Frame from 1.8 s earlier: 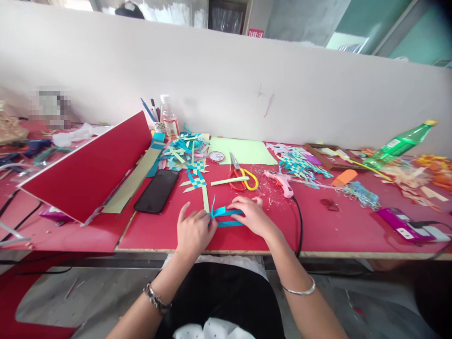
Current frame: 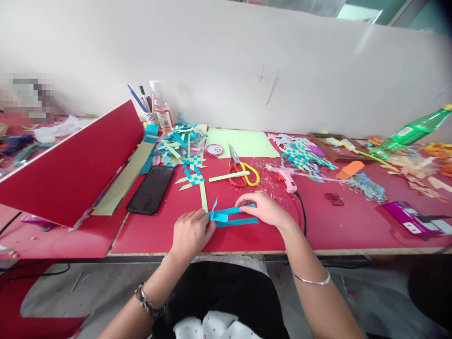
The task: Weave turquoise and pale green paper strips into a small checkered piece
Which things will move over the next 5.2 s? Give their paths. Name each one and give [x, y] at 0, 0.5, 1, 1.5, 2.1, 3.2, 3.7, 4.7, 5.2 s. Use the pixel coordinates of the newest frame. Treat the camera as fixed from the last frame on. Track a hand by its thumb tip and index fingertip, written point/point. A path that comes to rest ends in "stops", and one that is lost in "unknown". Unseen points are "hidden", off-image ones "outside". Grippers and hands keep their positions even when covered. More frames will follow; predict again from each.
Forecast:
turquoise and pale green woven paper piece: [222, 218] [214, 216] [213, 215] [212, 215] [214, 213] [217, 216] stops
pale green paper strip: [229, 176] [229, 176] [229, 176] [229, 176] [229, 176] [225, 174] [229, 171] [231, 230] [224, 242]
right hand: [242, 209]/[237, 209] [215, 207]/[209, 200] [224, 201]/[212, 196] [218, 214]/[207, 210] [218, 211]/[205, 212] [235, 176]/[232, 176] [233, 180]/[234, 176] [227, 228]/[224, 226] [227, 238]/[216, 238]

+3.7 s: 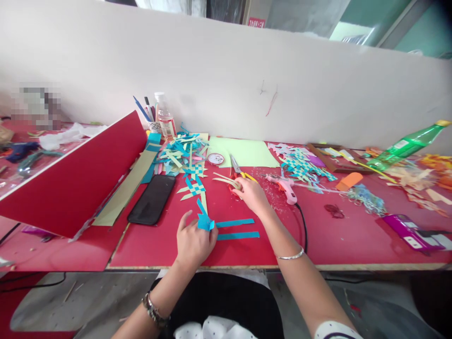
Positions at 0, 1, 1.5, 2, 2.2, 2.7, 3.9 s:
pale green paper strip: [230, 182] [233, 244] [226, 255] [224, 258] [224, 254] [221, 256] [218, 250]
left hand: [211, 224]/[207, 233] [211, 223]/[207, 233] [211, 222]/[205, 235] [204, 236]/[210, 232] [203, 237]/[209, 233] [207, 236]/[212, 229] [207, 236]/[212, 232]
right hand: [234, 190]/[235, 187] [228, 242]/[225, 239] [228, 251]/[217, 251] [227, 251]/[214, 250] [227, 252]/[215, 250] [222, 249]/[217, 250] [232, 233]/[227, 226]

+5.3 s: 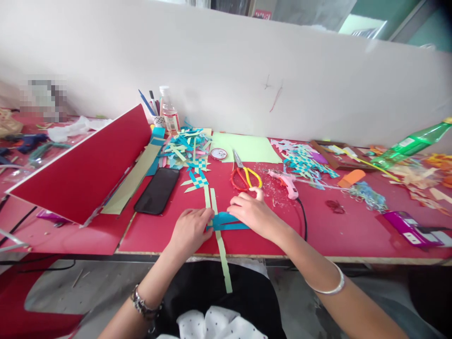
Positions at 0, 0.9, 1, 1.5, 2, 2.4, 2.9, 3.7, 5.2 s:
pale green paper strip: [220, 239] [220, 241] [219, 241] [216, 218] [220, 207] [217, 206] [215, 207] stops
left hand: [208, 226]/[211, 221] [210, 213]/[206, 225] [210, 213]/[205, 226] [209, 213]/[204, 225] [208, 213]/[205, 225] [209, 215]/[206, 225] [209, 216]/[206, 225] [212, 217]/[208, 223] [214, 222]/[213, 224]
right hand: [236, 210]/[234, 216] [226, 244]/[218, 228] [223, 238]/[217, 233] [220, 223]/[223, 223] [224, 222]/[223, 207] [223, 229]/[220, 221] [220, 232]/[218, 223] [221, 226]/[218, 218] [239, 216]/[238, 214]

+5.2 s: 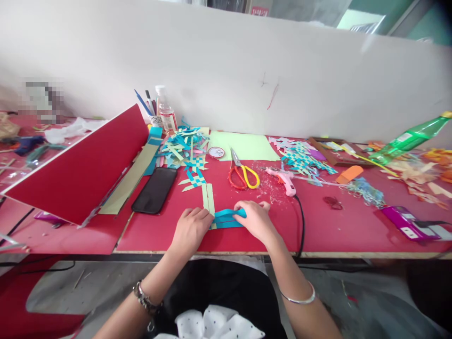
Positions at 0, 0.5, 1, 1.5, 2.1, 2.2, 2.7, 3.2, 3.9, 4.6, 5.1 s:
pale green paper strip: [210, 202] [211, 201] [210, 197] [211, 193] stops
left hand: [211, 221]/[211, 222] [213, 221]/[212, 222] [224, 219]/[211, 221] [217, 211]/[210, 219] [215, 207]/[206, 220] [215, 207]/[206, 220] [216, 208]/[207, 220] [222, 214]/[213, 217] [216, 210]/[209, 219] stops
right hand: [236, 214]/[235, 212] [241, 204]/[234, 197] [227, 198]/[221, 200] [231, 209]/[228, 199] [233, 215]/[237, 217] [234, 213]/[236, 217] [232, 208]/[235, 211] [215, 203]/[211, 204] [224, 200]/[214, 201] [248, 222]/[242, 217] [231, 217]/[226, 208]

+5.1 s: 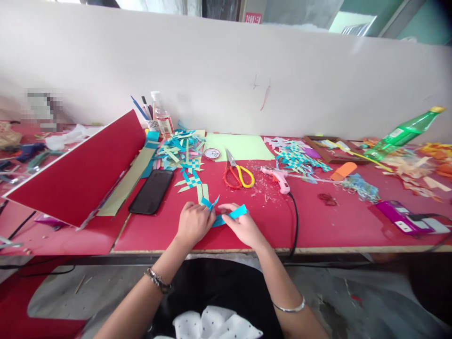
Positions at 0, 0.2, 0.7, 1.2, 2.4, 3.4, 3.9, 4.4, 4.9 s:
turquoise and pale green woven paper piece: [218, 218] [217, 215] [216, 213] [213, 206] stops
pale green paper strip: hidden hidden hidden hidden hidden [196, 152] [192, 137] [221, 158] [232, 171]
left hand: [213, 210]/[206, 219] [212, 210]/[207, 217] [219, 219]/[213, 212] [217, 217]/[209, 217] [211, 210]/[207, 219] stops
right hand: [225, 215]/[220, 207] [217, 218]/[214, 205] [218, 208]/[213, 201] [206, 209]/[205, 205] [194, 160]/[185, 159] [196, 147]/[196, 154] [196, 146]/[189, 137] [224, 150]/[225, 149] [235, 168]/[229, 168]

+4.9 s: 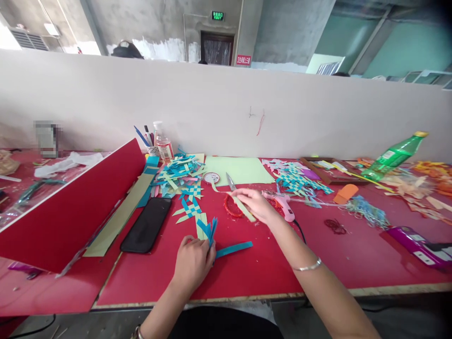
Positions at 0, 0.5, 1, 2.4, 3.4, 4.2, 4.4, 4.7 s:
turquoise and pale green woven paper piece: [214, 240] [213, 241] [212, 243] [219, 254] stops
pale green paper strip: [204, 220] [204, 221] [205, 223] [208, 241] stops
pale green paper strip: [234, 199] [218, 220] [216, 222] [222, 206] [223, 212] [225, 209] stops
left hand: [212, 243]/[208, 255] [212, 243]/[206, 255] [215, 247]/[205, 260] [206, 195]/[212, 189] [221, 210]/[222, 202] [222, 210]/[222, 212] [221, 207]/[221, 212] [217, 204]/[219, 209]
right hand: [237, 196]/[231, 195] [228, 232]/[216, 224] [223, 232]/[210, 225] [236, 200]/[237, 209] [228, 213]/[228, 210] [229, 208]/[231, 215] [231, 207]/[231, 213] [230, 207]/[229, 212]

